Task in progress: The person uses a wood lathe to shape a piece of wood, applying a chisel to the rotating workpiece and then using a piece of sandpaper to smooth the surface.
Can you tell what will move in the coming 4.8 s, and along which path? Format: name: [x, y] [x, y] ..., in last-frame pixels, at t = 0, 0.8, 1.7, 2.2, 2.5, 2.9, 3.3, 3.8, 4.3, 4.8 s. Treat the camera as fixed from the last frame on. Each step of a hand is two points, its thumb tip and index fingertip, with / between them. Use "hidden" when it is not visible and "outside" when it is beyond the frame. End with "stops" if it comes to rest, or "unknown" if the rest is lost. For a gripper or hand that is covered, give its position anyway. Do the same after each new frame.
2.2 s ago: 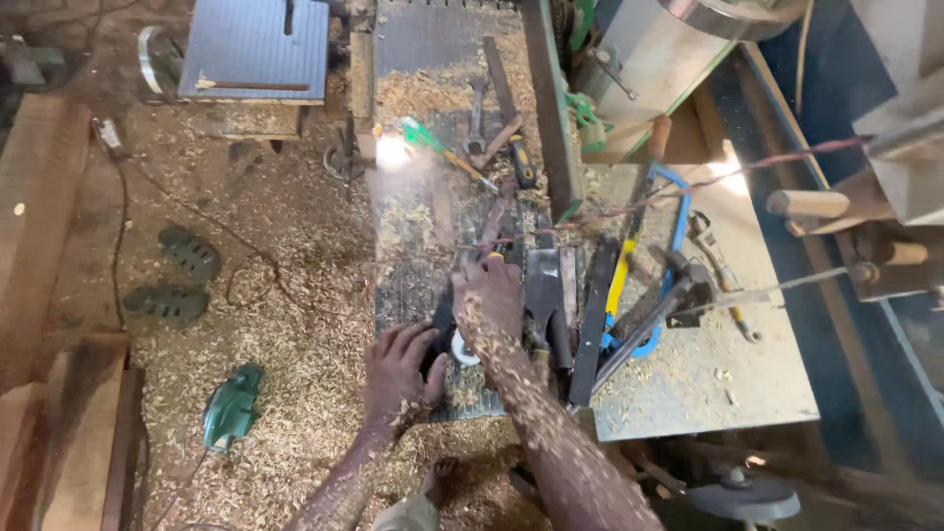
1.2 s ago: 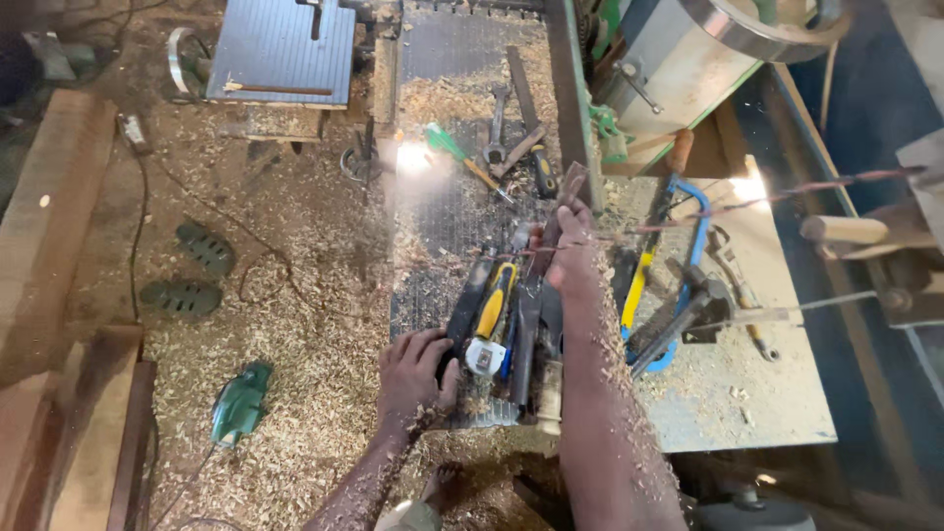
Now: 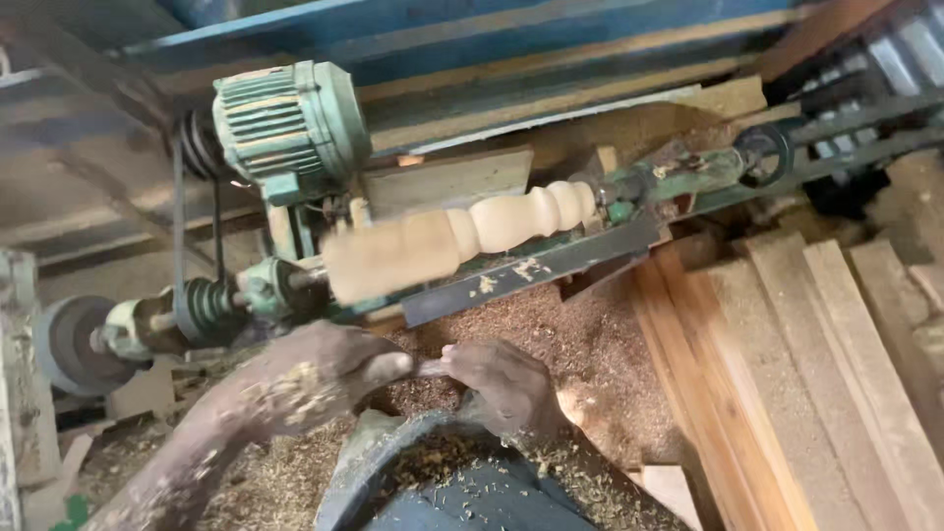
reddish-brown sandpaper strip: [431, 367] [587, 224] [602, 223] [599, 224] [610, 234] [584, 224] [576, 227] [583, 225] [583, 232] [578, 235]
left hand: [394, 367]/[387, 370] [582, 219]/[582, 203] [599, 206]/[604, 199] [597, 223]/[601, 199] [604, 213]/[606, 209] [567, 224]/[559, 208] [547, 232]/[538, 213] [558, 231]/[551, 207] [579, 236]/[566, 210] [574, 227]/[557, 218]
right hand: [449, 389]/[451, 369] [581, 262]/[592, 234] [584, 253]/[599, 229] [580, 251]/[594, 233] [583, 255]/[599, 234] [581, 246]/[596, 232] [583, 252]/[593, 239] [586, 251]/[596, 241] [573, 257]/[588, 246] [581, 255]/[593, 246]

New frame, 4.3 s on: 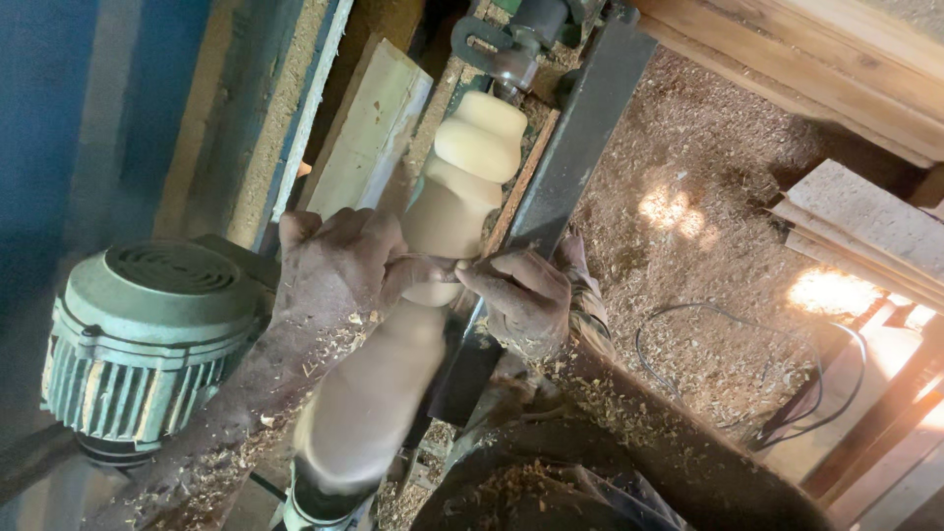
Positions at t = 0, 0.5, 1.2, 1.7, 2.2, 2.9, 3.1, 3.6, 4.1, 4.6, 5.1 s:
reddish-brown sandpaper strip: [438, 270] [443, 260] [449, 243] [445, 259] [381, 186] [439, 198] [448, 194] [444, 178] [456, 161] [441, 166] [446, 148]
left hand: [442, 275]/[398, 253] [431, 241]/[406, 247] [440, 236]/[400, 212] [433, 274]/[400, 238] [400, 219]/[414, 215] [434, 206]/[424, 190] [443, 241]/[433, 236] [462, 231]/[444, 219] [458, 175]/[407, 146] [449, 193]/[398, 159] [455, 164]/[402, 139]
right hand: [468, 276]/[464, 270] [474, 259]/[471, 251] [483, 252]/[479, 240] [465, 268]/[466, 253] [394, 362]/[426, 318] [462, 211]/[461, 191] [474, 204]/[465, 188] [481, 197]/[468, 172] [478, 187]/[471, 162] [485, 199]/[466, 166] [493, 188]/[475, 156]

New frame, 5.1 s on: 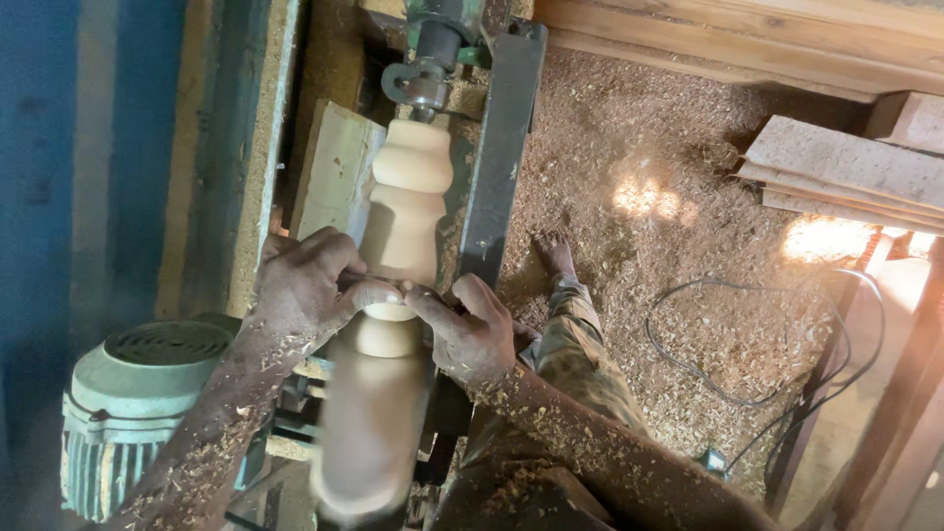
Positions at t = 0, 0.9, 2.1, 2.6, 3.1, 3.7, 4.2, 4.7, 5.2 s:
reddish-brown sandpaper strip: [386, 282] [398, 276] [402, 276] [390, 283] [402, 262] [386, 277] [387, 287] [401, 282] [411, 274]
left hand: [395, 295]/[350, 275] [405, 282]/[357, 270] [371, 292]/[373, 275] [352, 295]/[362, 280] [377, 285]/[373, 270] [342, 297]/[354, 279] [372, 299]/[333, 299] [405, 275]/[375, 280] [407, 269]/[391, 267]
right hand: [433, 307]/[408, 292] [440, 305]/[413, 277] [436, 282]/[424, 267] [418, 287]/[414, 275] [427, 273]/[423, 256] [413, 285]/[407, 268] [395, 289]/[418, 277] [418, 283]/[452, 290] [426, 274]/[452, 279]

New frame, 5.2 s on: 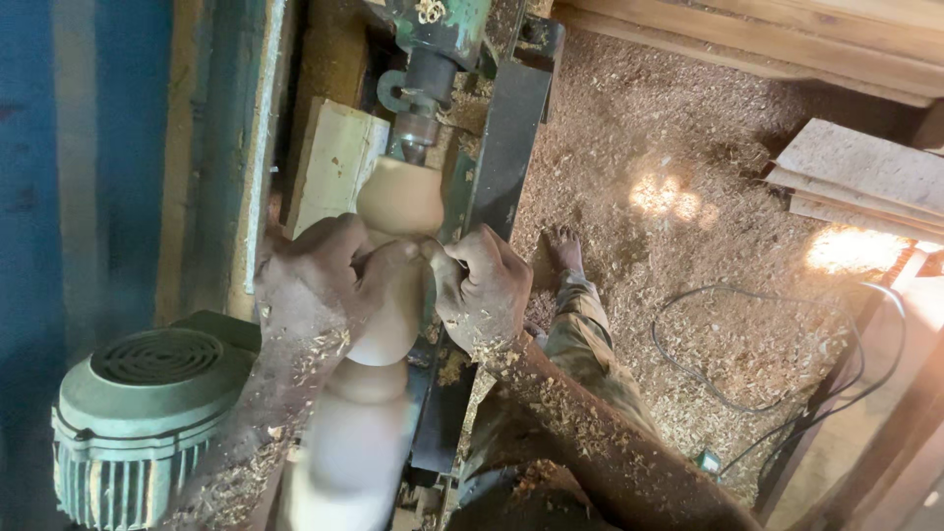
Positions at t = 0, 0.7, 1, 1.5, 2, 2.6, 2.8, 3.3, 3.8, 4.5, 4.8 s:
reddish-brown sandpaper strip: [413, 245] [407, 260] [422, 249] [314, 246] [398, 273] [396, 254] [411, 241] [399, 242] [405, 233] [403, 241] [401, 223]
left hand: [409, 239]/[391, 236] [403, 263]/[358, 273] [408, 251]/[376, 259] [342, 262]/[329, 220] [382, 288]/[338, 267] [395, 237]/[322, 259] [394, 237]/[357, 239] [398, 252]/[354, 228] [392, 242]/[385, 212] [361, 265]/[377, 249] [391, 232]/[372, 229]
right hand: [431, 245]/[460, 252] [421, 257]/[454, 266] [434, 251]/[457, 257] [376, 316]/[420, 331] [414, 273]/[423, 258] [435, 260]/[417, 240] [431, 249]/[423, 230] [430, 258]/[407, 235] [426, 245]/[421, 210] [445, 257]/[428, 235] [441, 251]/[411, 222]

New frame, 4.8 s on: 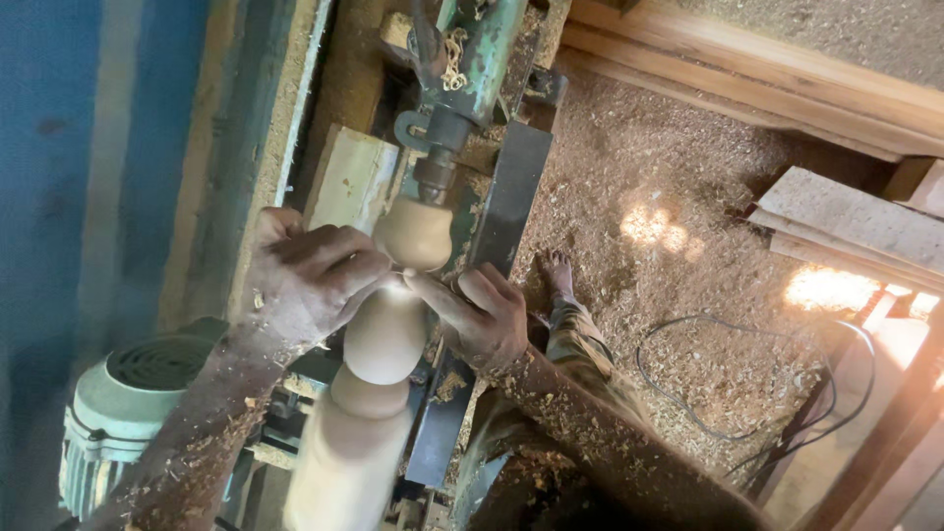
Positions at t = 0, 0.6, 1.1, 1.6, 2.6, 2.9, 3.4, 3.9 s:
reddish-brown sandpaper strip: [400, 273] [415, 268] [417, 265] [386, 267] [470, 297] [447, 291] [439, 290] [439, 284]
left hand: [390, 280]/[373, 278] [417, 285]/[376, 275] [426, 268]/[386, 263] [376, 249]/[336, 271] [422, 311]/[440, 285] [434, 297]/[424, 276] [435, 299]/[427, 276] [422, 290]/[421, 268]
right hand: [434, 296]/[410, 276] [442, 284]/[429, 261] [443, 287]/[428, 259] [431, 271]/[444, 230] [436, 273]/[436, 282] [416, 285]/[423, 298] [408, 294]/[420, 306] [413, 277]/[416, 291]

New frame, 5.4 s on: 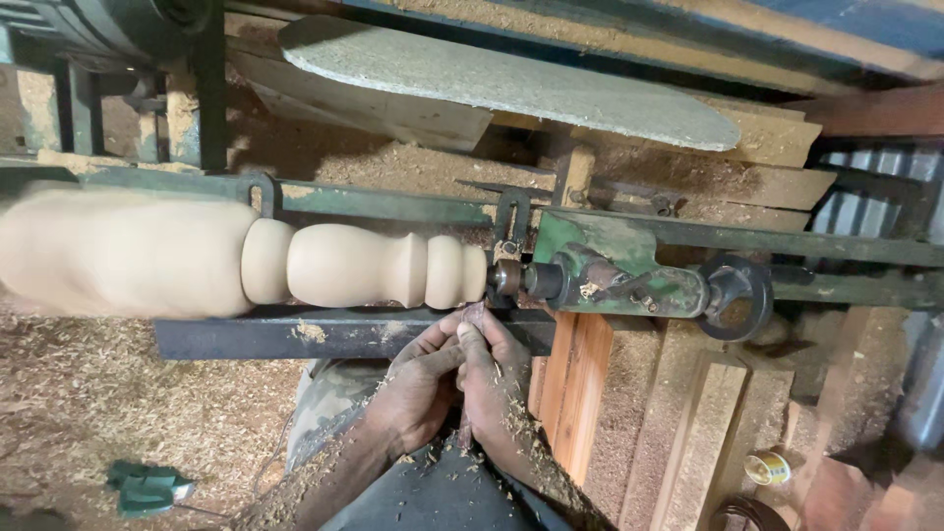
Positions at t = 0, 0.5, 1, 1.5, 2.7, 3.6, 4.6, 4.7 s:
right hand: [464, 325]/[449, 318] [474, 319]/[466, 317] [470, 323]/[461, 314] [476, 326]/[462, 317] [453, 321]/[440, 322] [462, 314]/[450, 321] [460, 323]/[445, 328] [470, 342]/[449, 341]

